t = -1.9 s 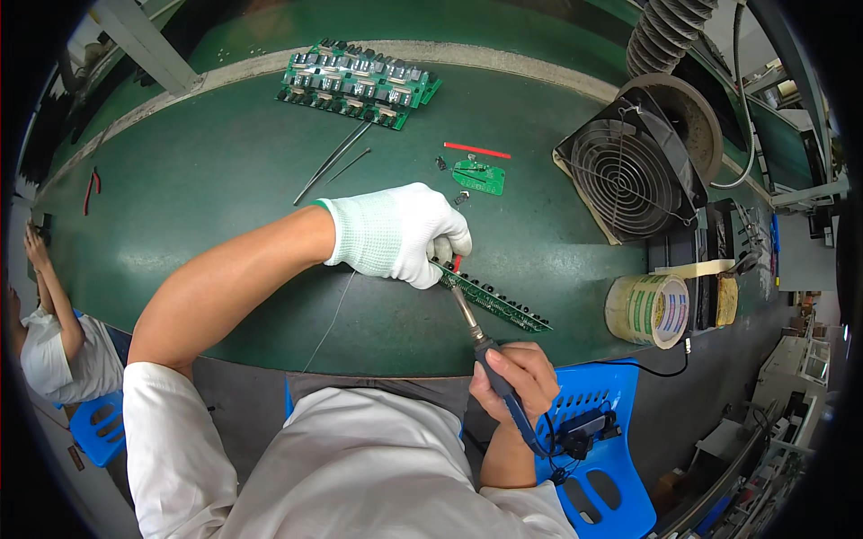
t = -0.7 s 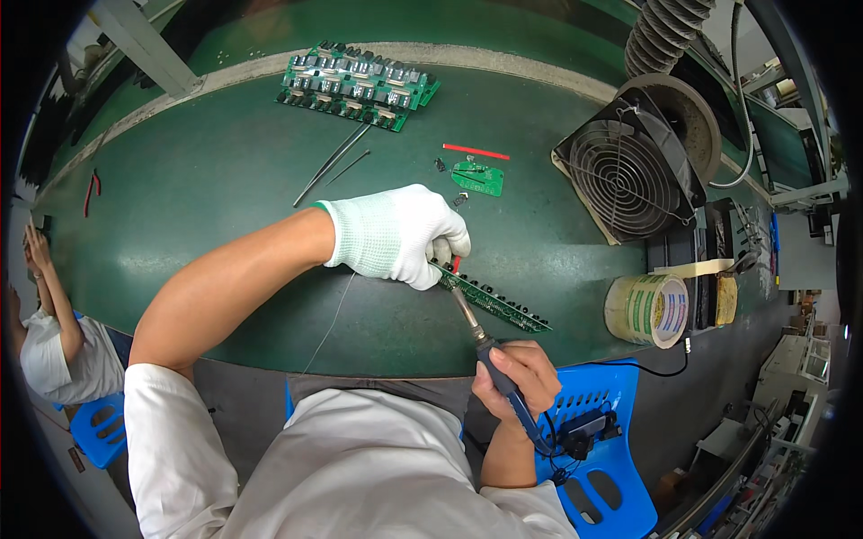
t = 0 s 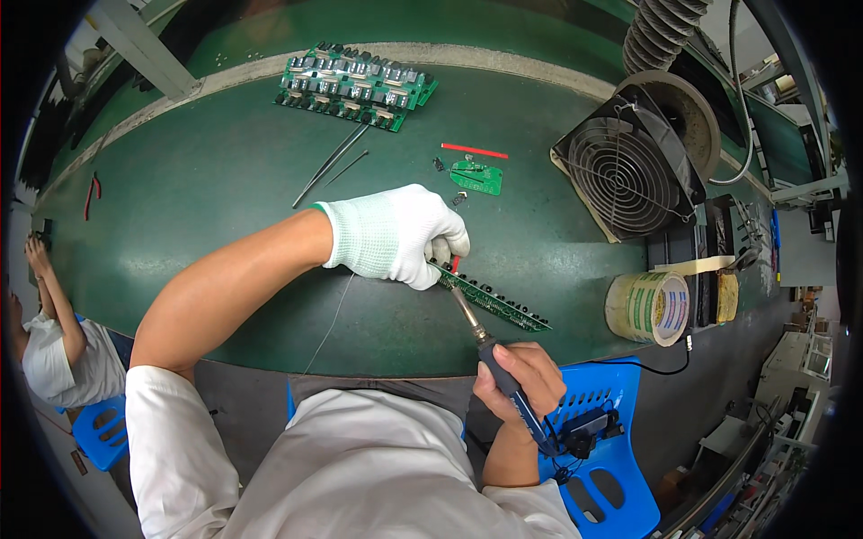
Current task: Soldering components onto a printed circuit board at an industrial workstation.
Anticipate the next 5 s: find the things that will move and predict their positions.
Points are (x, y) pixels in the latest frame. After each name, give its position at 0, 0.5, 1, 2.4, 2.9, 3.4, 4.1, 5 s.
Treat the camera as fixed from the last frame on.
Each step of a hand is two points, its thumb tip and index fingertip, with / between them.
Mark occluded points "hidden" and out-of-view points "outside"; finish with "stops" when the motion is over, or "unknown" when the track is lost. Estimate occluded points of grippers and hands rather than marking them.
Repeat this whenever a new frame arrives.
long green circuit board: (491, 298) (492, 296) (468, 323) (434, 287) (451, 281) (459, 272) stops
blue soldering iron: (494, 360) (491, 365) (541, 339) (560, 316) (505, 274) (495, 324) (628, 391) (516, 361)
thin solder wire: (345, 292) (345, 292) (325, 344) (288, 332) (396, 312) (297, 346) (308, 361) (309, 361)
short red tube: (454, 265) (456, 264) (437, 300) (415, 215) stops
left hand: (424, 274)/(447, 258) (425, 272)/(447, 258) (412, 297)/(430, 287) (372, 275)/(374, 256) (402, 347)/(407, 315) (386, 249)/(410, 231) (421, 284)/(430, 278) (425, 289)/(435, 280)
right hand: (482, 364)/(492, 348) (479, 369)/(492, 356) (495, 353)/(552, 335) (512, 323)/(573, 297) (452, 307)/(510, 255) (438, 356)/(502, 306) (624, 396)/(641, 371) (501, 360)/(523, 346)

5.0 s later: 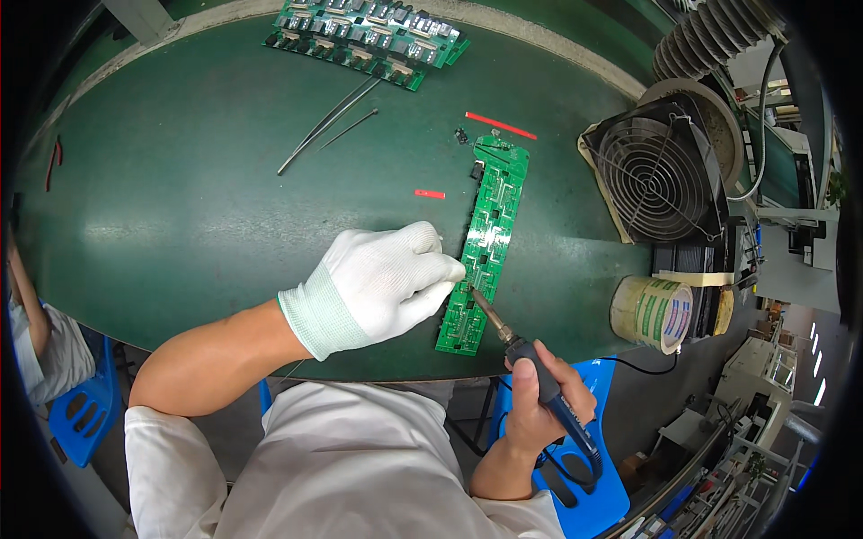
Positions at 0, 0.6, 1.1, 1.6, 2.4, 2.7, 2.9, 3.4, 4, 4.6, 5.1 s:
long green circuit board: (483, 263) (483, 263) (483, 263) (483, 263) (483, 263) (483, 263) (483, 263) (483, 263) (483, 263) (484, 247) (485, 244)
blue soldering iron: (529, 364) (537, 376) (522, 367) (523, 366) (525, 366) (525, 366) (581, 385) (614, 383) (521, 348) (527, 327) (530, 328)
thin solder wire: (298, 365) (301, 366) hidden hidden (301, 364) (301, 364) (304, 364) (314, 368) (324, 367) (328, 353) (328, 345)
right hand: (513, 362)/(536, 348) (512, 365)/(535, 358) (508, 361)/(530, 355) (507, 361)/(531, 354) (511, 360)/(535, 352) (517, 361)/(537, 352) (577, 382)/(588, 367) (612, 390)/(635, 371) (465, 359)/(538, 330) (458, 350)/(539, 308) (460, 350)/(543, 308)

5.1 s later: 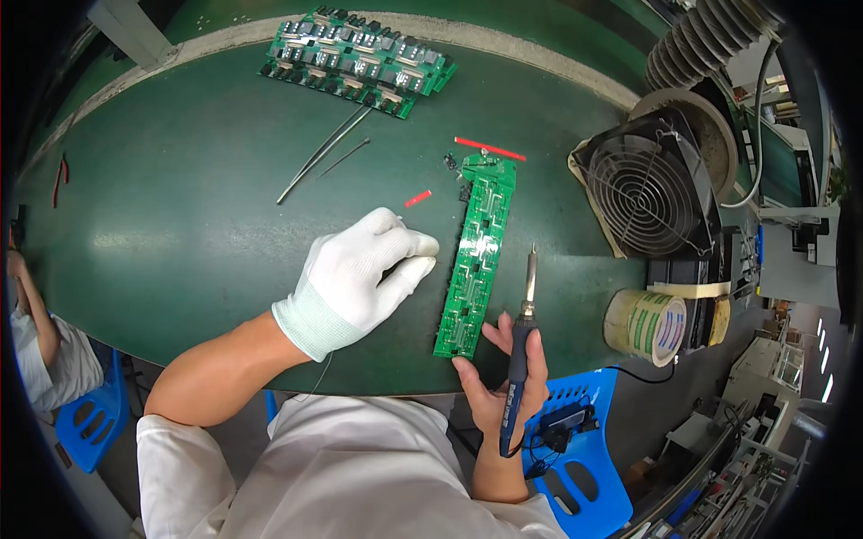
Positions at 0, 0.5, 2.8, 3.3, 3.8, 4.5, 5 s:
long green circuit board: (475, 265) (472, 269) (472, 269) (472, 269) (472, 269) (472, 269) (462, 288)
blue soldering iron: (520, 344) (549, 372) (478, 398) (640, 441) (637, 415) (555, 397) (497, 347)
thin solder wire: (328, 362) (328, 377) (323, 381) (321, 381) (323, 378) (325, 375) (326, 360)
left hand: (411, 264)/(418, 253) (413, 290)/(428, 280) (425, 305)/(432, 301) (422, 299)/(429, 298) (420, 298)/(430, 296) (418, 298)/(428, 295) (430, 328)/(440, 323)
right hand: (454, 365)/(532, 326) (510, 378)/(565, 349) (466, 393)/(484, 381) (633, 435)/(651, 416) (628, 419)/(650, 409) (535, 403)/(573, 378) (446, 365)/(512, 331)

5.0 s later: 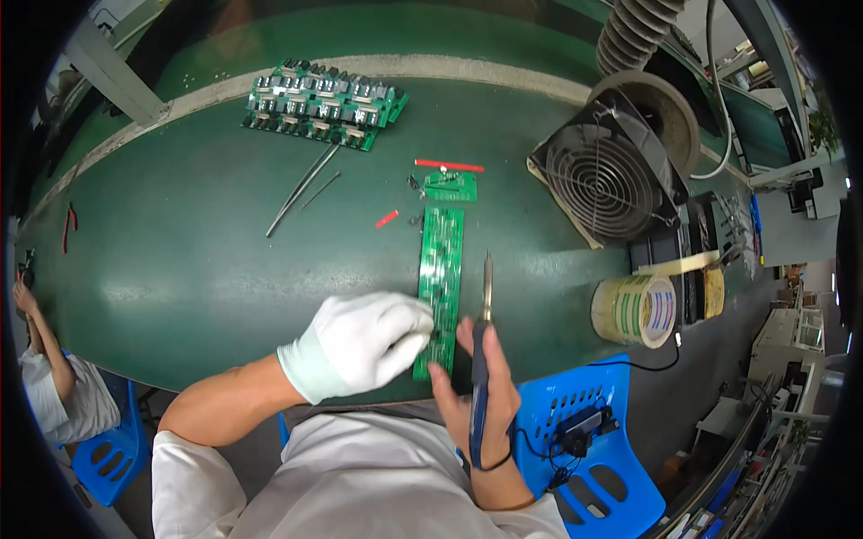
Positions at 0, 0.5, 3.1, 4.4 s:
long green circuit board: (440, 295) (425, 332) stops
blue soldering iron: (481, 348) (516, 334) (491, 338) (513, 354)
left hand: (412, 335)/(421, 329) (390, 256)/(394, 251) (403, 274)/(411, 262) (401, 283)/(405, 275)
right hand: (437, 372)/(490, 329) (461, 359)/(522, 314) (476, 334)/(497, 320) (500, 348)/(518, 331)

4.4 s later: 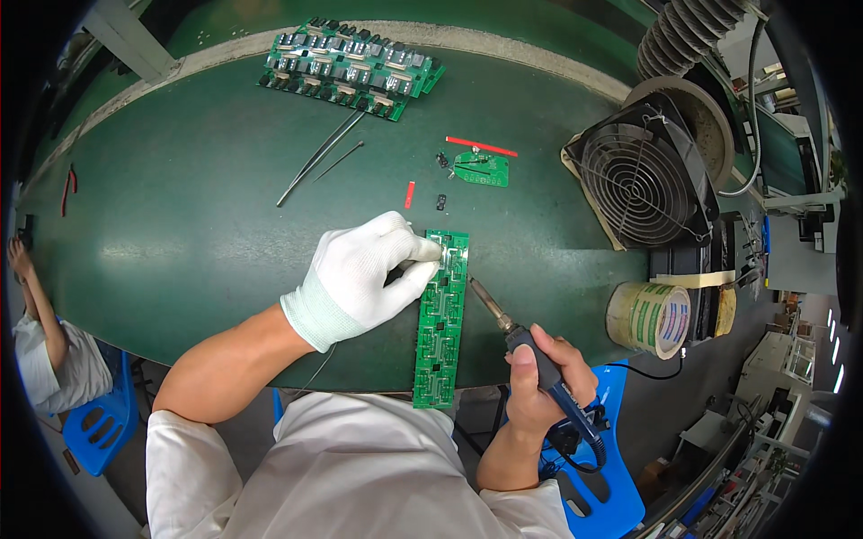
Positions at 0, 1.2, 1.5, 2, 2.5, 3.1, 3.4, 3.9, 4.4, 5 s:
blue soldering iron: (529, 352) (535, 386) (516, 371) (514, 370) (516, 372) (517, 372) (514, 374) (514, 376) (519, 381) (647, 397)
left hand: (420, 268)/(426, 260) (420, 288)/(422, 287) stops
right hand: (517, 345)/(535, 329) (525, 391)/(555, 361) (503, 371)/(522, 349) (502, 368)/(519, 346) (507, 370)/(525, 347) (505, 369)/(522, 350) (499, 370)/(517, 352) (500, 369)/(520, 356) (500, 374)/(521, 358) (635, 389)/(650, 380)

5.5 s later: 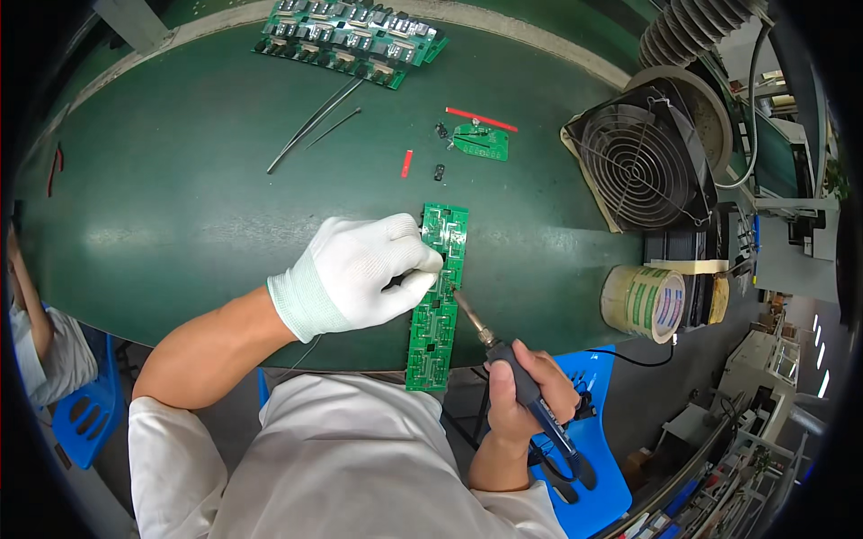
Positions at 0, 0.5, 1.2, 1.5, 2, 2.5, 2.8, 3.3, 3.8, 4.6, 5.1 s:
long green circuit board: (436, 298) (436, 298) (436, 298) (436, 298) (442, 235) stops
blue soldering iron: (508, 365) (500, 362) (642, 389) (509, 391) (484, 316) (517, 341) (505, 335) (500, 338) (496, 341) (513, 339) (522, 334)
right hand: (492, 361)/(515, 344) (484, 356)/(509, 341) (633, 392)/(656, 381) (449, 400)/(528, 386) (431, 335)/(498, 296) (495, 343)/(528, 315) (488, 336)/(513, 310) (479, 338)/(507, 320) (477, 337)/(503, 324) (497, 334)/(520, 320) (498, 332)/(521, 316)

